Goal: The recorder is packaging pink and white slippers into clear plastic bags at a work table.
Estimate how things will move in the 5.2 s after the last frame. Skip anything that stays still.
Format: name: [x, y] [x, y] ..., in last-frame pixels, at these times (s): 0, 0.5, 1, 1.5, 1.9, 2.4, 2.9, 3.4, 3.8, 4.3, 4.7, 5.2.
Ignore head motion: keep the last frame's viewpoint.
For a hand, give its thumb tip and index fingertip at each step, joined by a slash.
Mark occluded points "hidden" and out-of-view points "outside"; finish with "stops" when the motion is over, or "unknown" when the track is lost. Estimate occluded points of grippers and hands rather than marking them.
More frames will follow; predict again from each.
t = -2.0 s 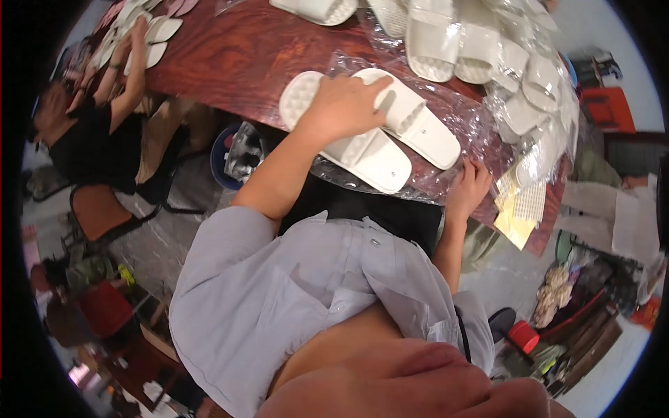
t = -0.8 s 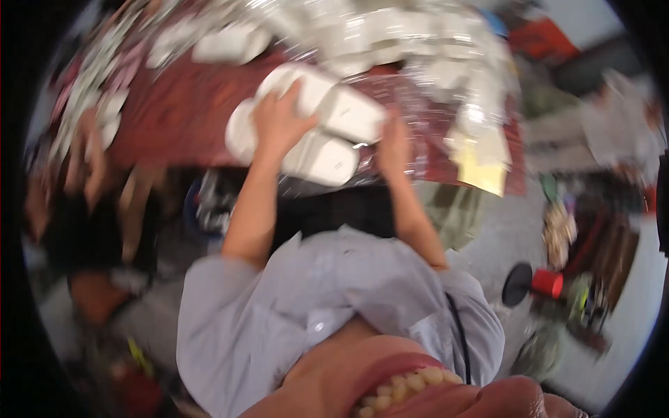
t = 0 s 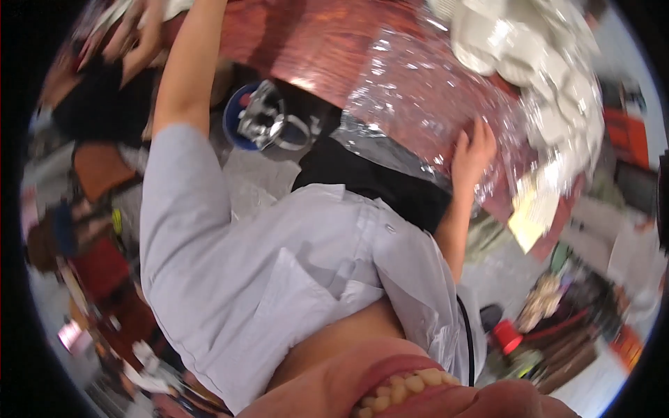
pair of white slippers: [233, 28] [163, 20] stops
pair of white slippers: [566, 16] [566, 16] [566, 16] [566, 16] [566, 16] [551, 2] [572, 53] [459, 126] [464, 122] [447, 132] [447, 125] [439, 110]
clear plastic bag: [566, 16] [566, 16] [566, 16] [566, 16] [566, 16] [551, 2] [572, 53] [448, 134] [447, 128] [435, 141] [441, 133] [433, 117]
left hand: outside [451, 148]/[462, 133] [449, 145]/[467, 133] [466, 145]/[472, 123] [457, 147]/[471, 131] [451, 149]/[470, 133] [462, 145]/[477, 129] [463, 141]/[478, 114] [472, 86]/[466, 57] [393, 60]/[390, 30] [424, 44]/[433, 32] [385, 29]/[391, 7]
right hand: [463, 135]/[478, 120] [471, 150]/[475, 123] [260, 312]/[239, 309] [328, 332]/[283, 353] [478, 69]/[478, 34] [535, 3]/outside [599, 63]/[602, 61] [512, 154]/[517, 142] [490, 160]/[504, 149] [516, 179]/[522, 173] [510, 175]/[517, 167] [511, 174]/[514, 168]

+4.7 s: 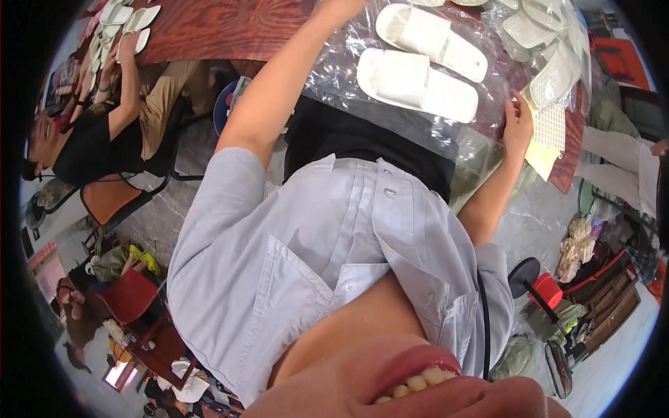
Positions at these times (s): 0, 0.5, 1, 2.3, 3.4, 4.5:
pair of white slippers: [424, 63] [404, 43] [401, 43] [473, 83] [425, 33] [433, 68]
clear plastic bag: [420, 71] [400, 51] [397, 52] [384, 53] [356, 38] [383, 73]
left hand: outside outside [356, 20]/[353, 3] [433, 56]/[441, 36] [434, 67]/[437, 32] [440, 41]/[445, 17]
right hand: [508, 103]/[514, 94] [506, 96]/[507, 89] [461, 99]/[447, 75] [483, 94]/[480, 86] [443, 41]/[439, 30] [496, 93]/[495, 84]

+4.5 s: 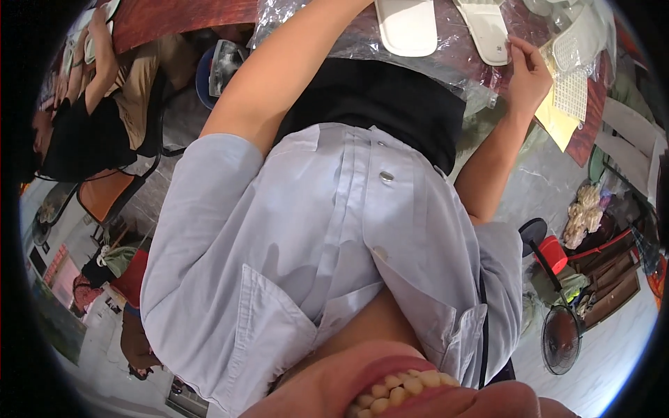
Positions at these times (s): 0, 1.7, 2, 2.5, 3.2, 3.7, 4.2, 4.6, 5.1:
pair of white slippers: [441, 16] [457, 9] [456, 8] [455, 5] [454, 6] [456, 6] [451, 4] [454, 10] [453, 17]
yellow sticker sheets: [565, 104] [558, 90] [557, 91] [559, 95] [567, 97] [568, 103] stops
right hand: [515, 49]/[513, 40] [543, 98]/[546, 93] [557, 101]/[560, 95] [554, 107]/[569, 108] [549, 98]/[566, 91] [549, 113]/[551, 113] [546, 110]/[551, 111] [546, 109]/[551, 108] [551, 111]/[555, 111]

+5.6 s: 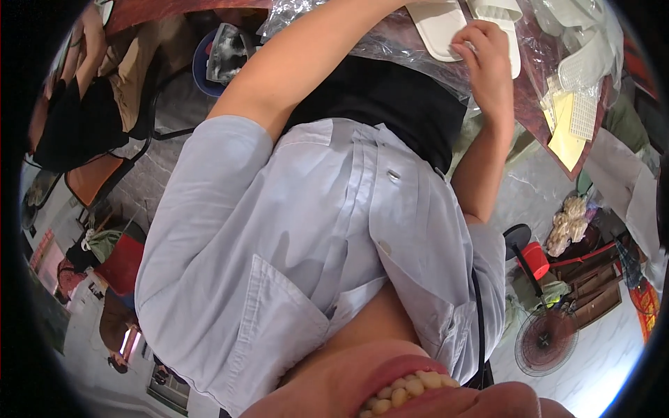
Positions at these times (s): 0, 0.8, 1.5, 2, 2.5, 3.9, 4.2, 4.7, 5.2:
pair of white slippers: [465, 19] [470, 13] outside outside outside stops
pair of white slippers: hidden hidden outside outside outside hidden [472, 5] outside outside
clear plastic bag: hidden hidden hidden hidden hidden hidden [496, 9] outside outside
left hand: outside [484, 2]/outside outside outside outside [468, 71]/[486, 41] [474, 62]/[483, 30] [472, 58]/[476, 19] [457, 173]/[488, 173]
right hand: [460, 45]/[462, 39] [445, 31]/[450, 25] [485, 30]/[492, 21] [490, 41]/[498, 28] [488, 35]/[495, 24] unknown

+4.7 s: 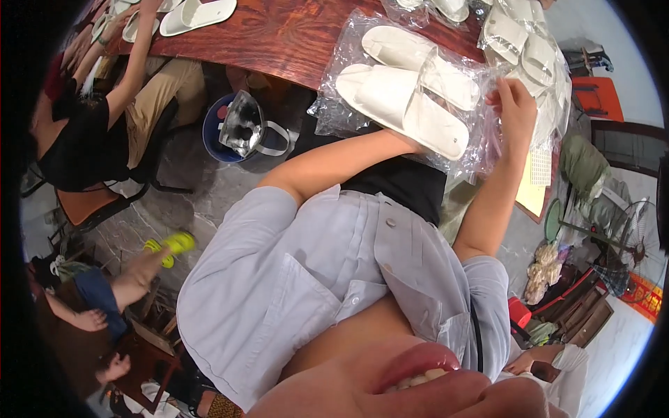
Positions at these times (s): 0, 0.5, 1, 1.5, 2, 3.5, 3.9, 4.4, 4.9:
pair of white slippers: [412, 89] [406, 88] [404, 86] [402, 84] [425, 97] [531, 164] [332, 99] [453, 91] [429, 97]
clear plastic bag: [418, 92] [410, 92] [406, 91] [405, 91] [415, 100] [417, 101] [433, 96] [387, 70] [394, 84]
left hand: [452, 143]/[455, 110] [449, 231]/[471, 229] [358, 26]/[351, 20] [354, 29]/[347, 28] [348, 22]/[346, 27] [437, 113]/[440, 82] [427, 101]/[435, 78] [432, 105]/[433, 79] [395, 37]/[397, 20]
right hand: [498, 81]/[492, 87] [467, 121]/[470, 100] [460, 132]/[461, 120] [425, 122]/[416, 101] [433, 108]/[431, 98] [536, 176]/[532, 159] [373, 80]/[367, 72] [472, 95]/[472, 92] [418, 93]/[423, 89]

